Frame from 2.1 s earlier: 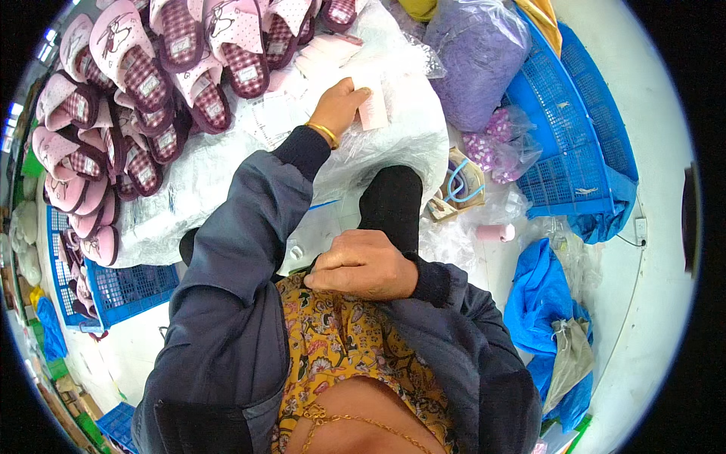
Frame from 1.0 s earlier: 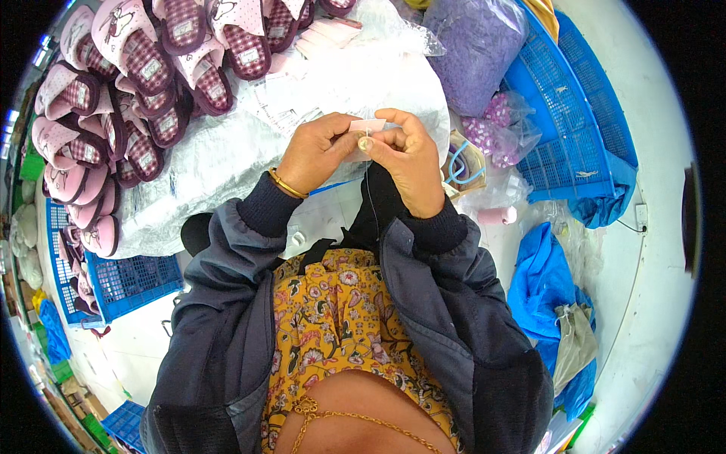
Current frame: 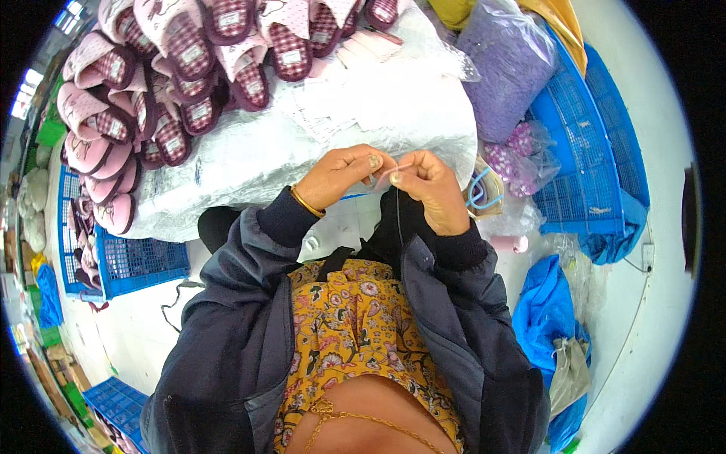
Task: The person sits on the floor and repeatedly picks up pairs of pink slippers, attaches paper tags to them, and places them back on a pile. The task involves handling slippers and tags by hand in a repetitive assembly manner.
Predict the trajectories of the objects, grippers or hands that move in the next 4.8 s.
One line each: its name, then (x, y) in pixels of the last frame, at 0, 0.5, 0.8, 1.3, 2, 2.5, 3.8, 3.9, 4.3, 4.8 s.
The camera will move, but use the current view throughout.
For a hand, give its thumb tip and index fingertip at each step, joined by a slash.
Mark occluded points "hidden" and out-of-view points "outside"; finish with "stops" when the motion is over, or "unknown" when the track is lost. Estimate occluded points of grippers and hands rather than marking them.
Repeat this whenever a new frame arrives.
thin tag string: (398, 202) (385, 222) (374, 216) (364, 190) (371, 199) (323, 161) hidden hidden (326, 208) (310, 188)
long white barcode tag: hidden (301, 114) (301, 114) (301, 114) (309, 117) (291, 136) (295, 198) (297, 211) (295, 200) (300, 193)
left hand: (380, 166)/(389, 166) (376, 192)/(374, 195) (367, 189)/(364, 189) (360, 185)/(358, 186) (296, 118)/(297, 109) (280, 188)/(285, 179) (299, 206)/(299, 188) (288, 191)/(286, 178) (293, 184)/(295, 182) (300, 196)/(296, 190)
right hand: (395, 175)/(398, 168) (378, 204)/(383, 192) (378, 199)/(383, 180) (362, 194)/(367, 184) (372, 189)/(371, 182) (338, 166)/(335, 162) (313, 190)/(313, 179) (314, 188)/(314, 178) (316, 190)/(318, 173) (315, 194)/(317, 181)

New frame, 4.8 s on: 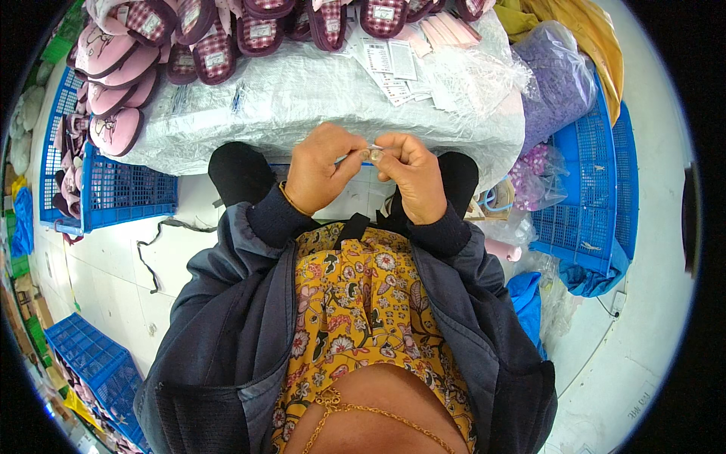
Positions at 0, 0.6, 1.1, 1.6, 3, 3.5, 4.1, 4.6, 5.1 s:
thin tag string: (372, 149) (364, 177) (376, 154) (383, 157) (385, 154) (401, 131) (412, 137) (407, 157) (409, 153)
long white barcode tag: (363, 151) (363, 179) (359, 171) (376, 182) (369, 180) (376, 153) (372, 154) (383, 169) (378, 162)
small square white tag: hidden hidden hidden hidden (338, 82) (329, 82) (337, 103) (316, 75) (313, 74)
left hand: (361, 154)/(359, 146) (357, 165)/(356, 168) (350, 96)/(347, 88) (338, 60)/(329, 64) (329, 86)/(319, 78) (319, 80)/(310, 83) (329, 101)/(321, 101) (309, 73)/(306, 74) (399, 83)/(399, 59)
right hand: (375, 156)/(377, 144) (365, 185)/(367, 175) (378, 160)/(378, 153) (386, 159)/(386, 152) (386, 158)/(386, 153) (403, 137)/(401, 131) (421, 138)/(420, 128) (411, 148)/(411, 142) (413, 153)/(414, 147)

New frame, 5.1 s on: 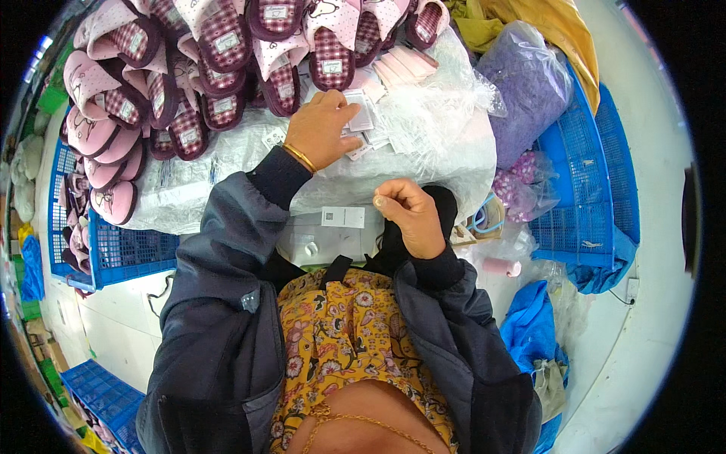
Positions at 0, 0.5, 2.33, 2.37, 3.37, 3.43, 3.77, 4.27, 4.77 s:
thin tag string: (373, 202) (380, 195) (347, 195) (347, 195) (344, 201) (344, 201) (342, 203) (342, 182) (340, 176)
long white barcode tag: (343, 217) (375, 214) (354, 221) (354, 221) (349, 231) (348, 231) (346, 235) (349, 220) (315, 218)
small square white tag: (302, 158) (302, 158) (302, 158) (302, 158) (302, 158) (302, 158) (306, 153) (314, 146) (329, 179)
white rectangular label tag: (340, 116) (347, 118) (343, 192) (343, 192) (330, 219) (330, 220) hidden hidden hidden
left hand: (358, 133)/(355, 108) (336, 139)/(343, 129) (331, 197)/(327, 192) (331, 197)/(327, 192) (329, 204)/(324, 201) (330, 203)/(325, 200) (308, 157)/(321, 142) (310, 145)/(305, 138) (326, 180)/(320, 171)
right hand: (377, 202)/(377, 196) (382, 200)/(380, 193) (347, 199)/(350, 179) (348, 199)/(350, 180) (340, 205)/(346, 191) (338, 207)/(342, 194) (344, 203)/(343, 197) (342, 190)/(347, 173) (340, 183)/(345, 169)

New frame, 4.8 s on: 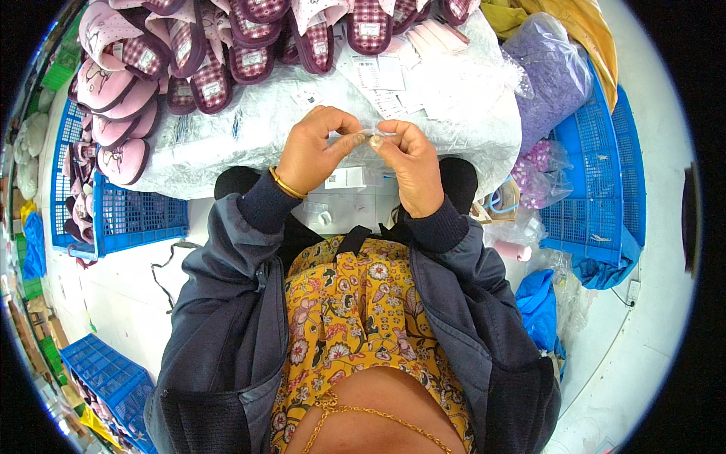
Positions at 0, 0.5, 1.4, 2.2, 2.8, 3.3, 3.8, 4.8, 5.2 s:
thin tag string: (373, 136) (367, 160) hidden hidden hidden hidden hidden hidden hidden
long white barcode tag: (345, 177) (351, 184) (362, 187) (380, 179) (357, 180) (379, 174) stops
small square white tag: (370, 133) (361, 157) hidden hidden (372, 187) hidden hidden hidden hidden
pair of pink slippers with plaid insoles: (270, 8) (270, 8) (270, 8) outside (324, 84) (353, 98) stops
left hand: (359, 139)/(354, 129) (355, 151)/(353, 149) (325, 6)/outside outside (317, 75)/(324, 67) (355, 99)/(369, 90) (359, 103)/(370, 90) (357, 98)/(362, 93) (355, 98)/(364, 92)
right hand: (374, 142)/(378, 130) (367, 165)/(370, 155) (380, 163)/(380, 160) (389, 164)/(389, 164) (396, 165)/(393, 161) (405, 152)/(403, 147) (374, 118)/(383, 105) unknown

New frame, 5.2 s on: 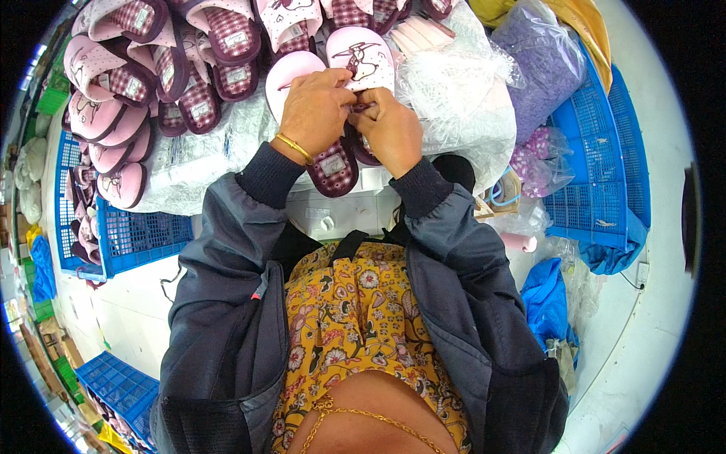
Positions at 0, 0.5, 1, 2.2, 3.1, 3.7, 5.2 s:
long white barcode tag: (372, 178) (371, 178) (370, 177) hidden hidden hidden (364, 165)
left hand: (342, 105)/(351, 98) (342, 99)/(350, 93) (343, 99)/(348, 87) (317, 130)/(328, 114) (321, 129)/(329, 116) (319, 121)/(324, 109) (342, 128)/(345, 121)
right hand: (353, 115)/(365, 103) (353, 110)/(365, 99) (354, 107)/(358, 99) (345, 140)/(351, 119) (343, 136)/(350, 116) (342, 139)/(348, 116) (377, 138)/(381, 128)

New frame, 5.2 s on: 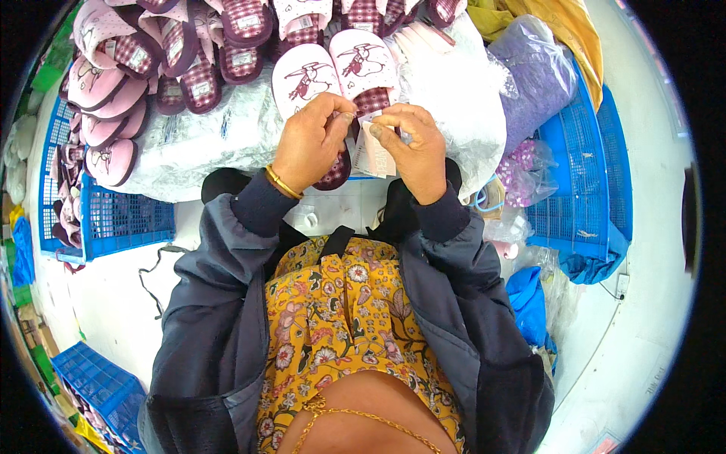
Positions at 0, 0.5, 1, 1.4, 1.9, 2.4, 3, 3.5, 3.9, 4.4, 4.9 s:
pink paper tag: (379, 151) (375, 150) (376, 158) (378, 161) (382, 167) (378, 164) (344, 173) (404, 193) hidden hidden hidden
long white barcode tag: (362, 157) (359, 156) (357, 158) (359, 162) (360, 170) (361, 170) (387, 23) outside hidden hidden hidden
pair of pink slippers with plaid insoles: (340, 99) (340, 99) (340, 99) (340, 99) (340, 99) (340, 99) (339, 97) (382, 110) hidden hidden hidden
left hand: (343, 118)/(348, 112) (352, 119)/(359, 114) (353, 125)/(358, 119) (356, 129)/(359, 121) (358, 129)/(360, 123) (357, 130)/(360, 124) (308, 118)/(303, 109) (279, 105)/(281, 104) (291, 109)/(288, 108) (294, 98)/(289, 94) (298, 72)/(284, 54)
right hand: (376, 131)/(381, 122) (368, 127)/(372, 117) (366, 131)/(368, 121) (370, 134)/(369, 123) (369, 135)/(371, 126) (366, 136)/(372, 131) (337, 130)/(346, 88) (403, 120)/(407, 97) unknown

